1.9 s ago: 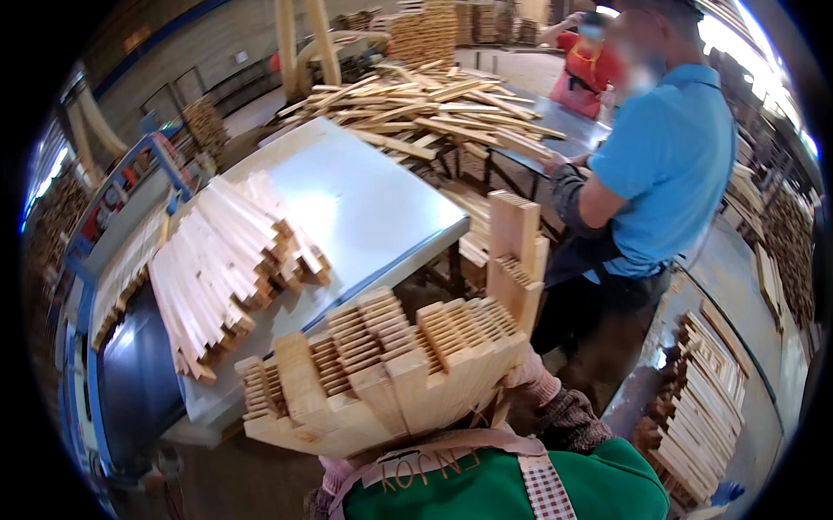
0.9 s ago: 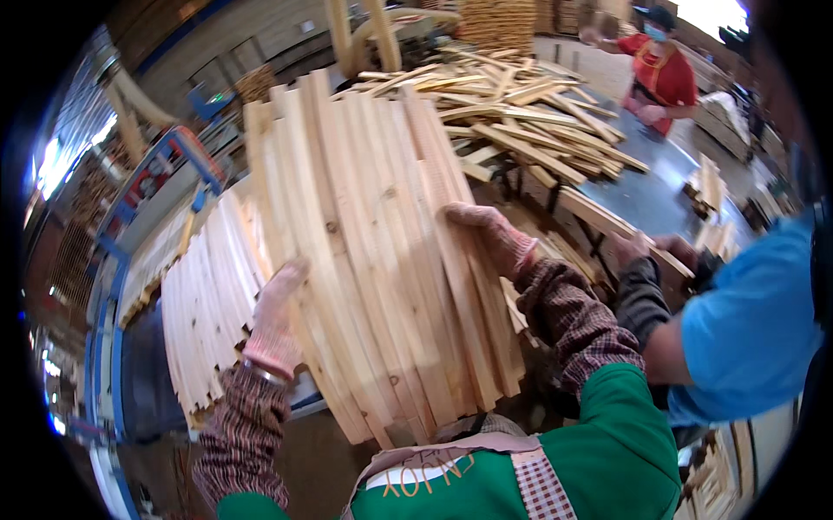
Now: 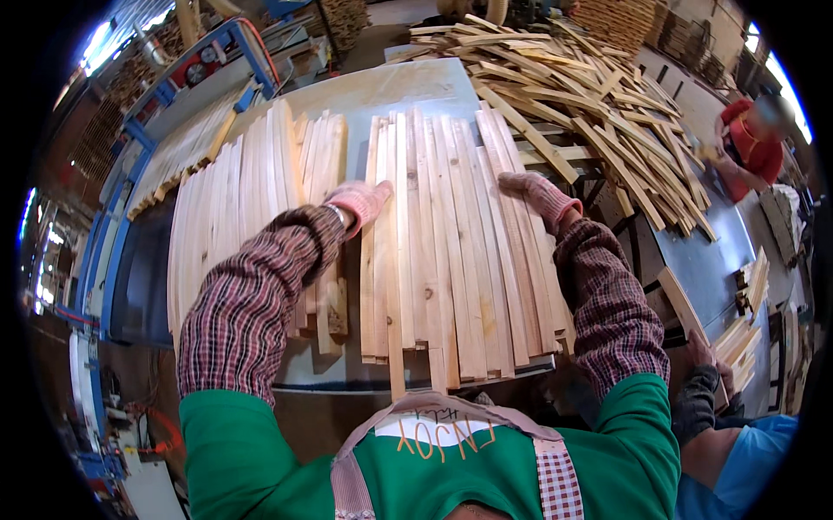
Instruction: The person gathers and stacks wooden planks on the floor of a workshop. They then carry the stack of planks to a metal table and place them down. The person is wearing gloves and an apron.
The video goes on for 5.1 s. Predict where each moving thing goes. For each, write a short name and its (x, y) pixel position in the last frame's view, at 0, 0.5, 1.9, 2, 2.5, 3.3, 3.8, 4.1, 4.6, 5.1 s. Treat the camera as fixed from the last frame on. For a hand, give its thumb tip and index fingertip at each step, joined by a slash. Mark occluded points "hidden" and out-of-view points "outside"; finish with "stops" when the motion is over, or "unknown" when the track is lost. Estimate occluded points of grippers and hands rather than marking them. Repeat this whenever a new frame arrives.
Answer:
bundle of pale wooden planks: (446, 247) (423, 248) (422, 229) (423, 239) (416, 245) stops
left hand: (386, 186)/(360, 194) (457, 276)/(452, 213) (465, 320)/(463, 261) (459, 330)/(454, 272) (346, 363)/(316, 321) (351, 330)/(340, 291) (435, 303)/(440, 260) (422, 291)/(431, 252) (414, 314)/(409, 277) (418, 322)/(416, 283)
right hand: (501, 175)/(492, 182) (469, 182)/(490, 184) (512, 247)/(517, 223) (521, 244)/(523, 222) (475, 265)/(487, 236) (435, 330)/(466, 285) (455, 311)/(480, 273) (452, 308)/(477, 271) (465, 324)/(491, 287) (467, 329)/(488, 294)

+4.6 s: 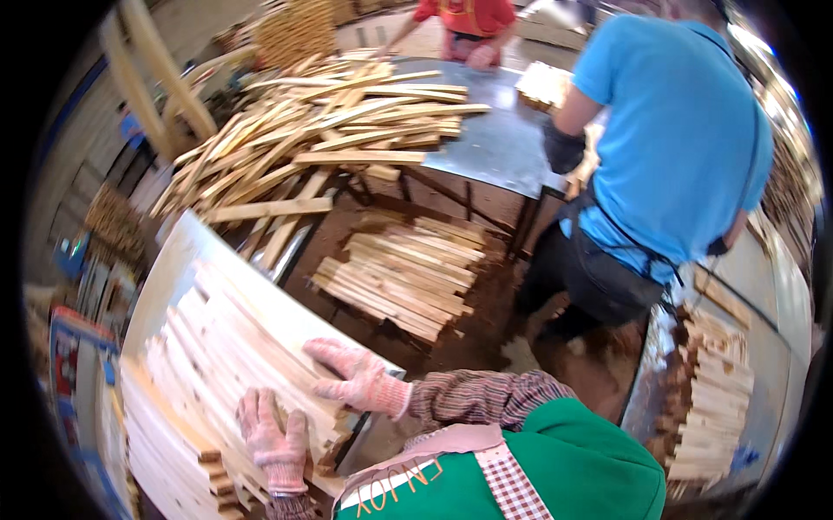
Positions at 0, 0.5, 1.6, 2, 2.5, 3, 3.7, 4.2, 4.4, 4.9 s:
left hand: (295, 417)/(264, 395) (301, 419)/(268, 396) (307, 416)/(272, 399) (308, 416)/(274, 397) (312, 416)/(276, 397) (309, 415)/(275, 395) (311, 413)/(275, 395) (312, 412)/(278, 393) (313, 411)/(278, 393) outside/(291, 511)
right hand: (314, 392)/(310, 345) (320, 393)/(312, 352) (325, 399)/(311, 357) (325, 398)/(314, 356) (326, 396)/(317, 355) (326, 396)/(315, 358) (327, 396)/(317, 355) (329, 401)/(317, 361) (328, 395)/(317, 356) (329, 404)/(311, 367)

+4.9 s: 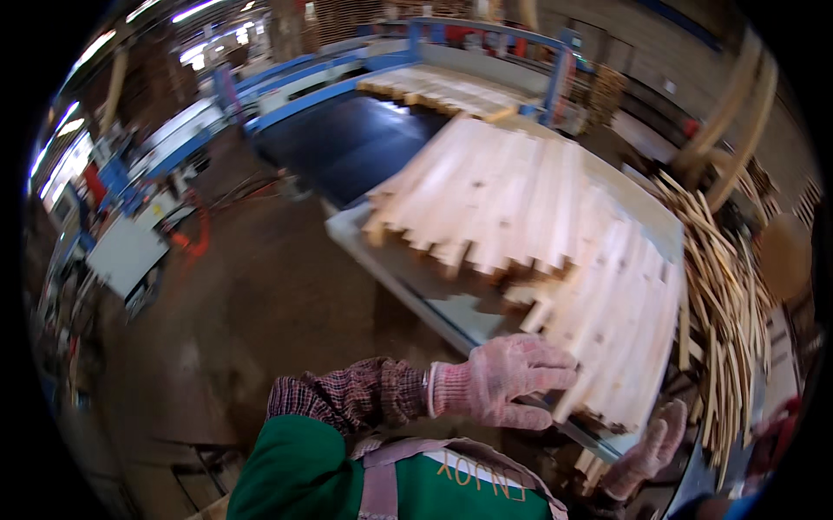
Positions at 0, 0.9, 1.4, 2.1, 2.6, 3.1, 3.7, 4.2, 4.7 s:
left hand: (543, 416)/(567, 371) (190, 331)/(190, 331) (147, 354)/(154, 368) (90, 395)/(94, 403) (103, 453)/(109, 457) unknown
right hand: (656, 420)/(672, 400) (195, 307)/(195, 302) (128, 317)/(129, 316) (134, 355)/(138, 353) (84, 404)/(87, 403) (87, 390)/(90, 388) unknown

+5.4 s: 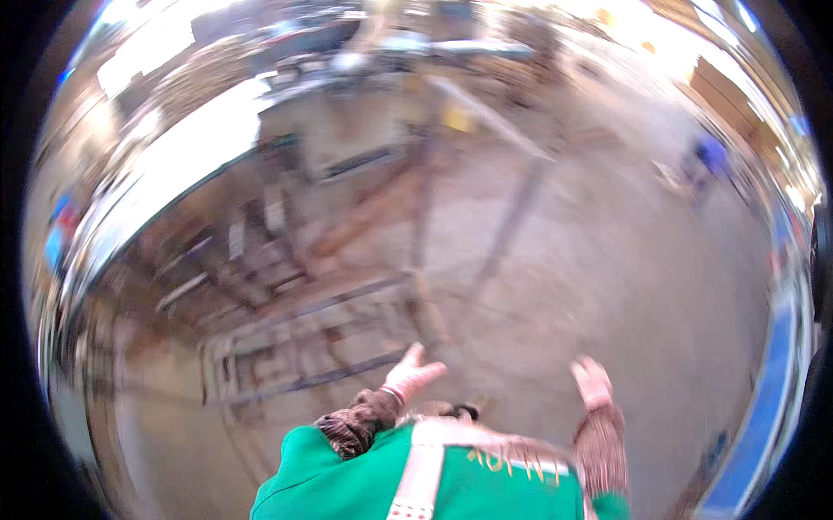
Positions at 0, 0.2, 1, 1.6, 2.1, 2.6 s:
left hand: (443, 368)/(419, 348) (490, 319)/(456, 301) (532, 263)/(528, 272) (602, 142)/(597, 142) (600, 121)/(599, 123) (619, 95)/(619, 96)
right hand: (567, 366)/(574, 359) (612, 381)/(615, 380) (638, 154)/(636, 155) (669, 209)/(670, 216) (662, 140)/(663, 145) (661, 139)/(662, 143)

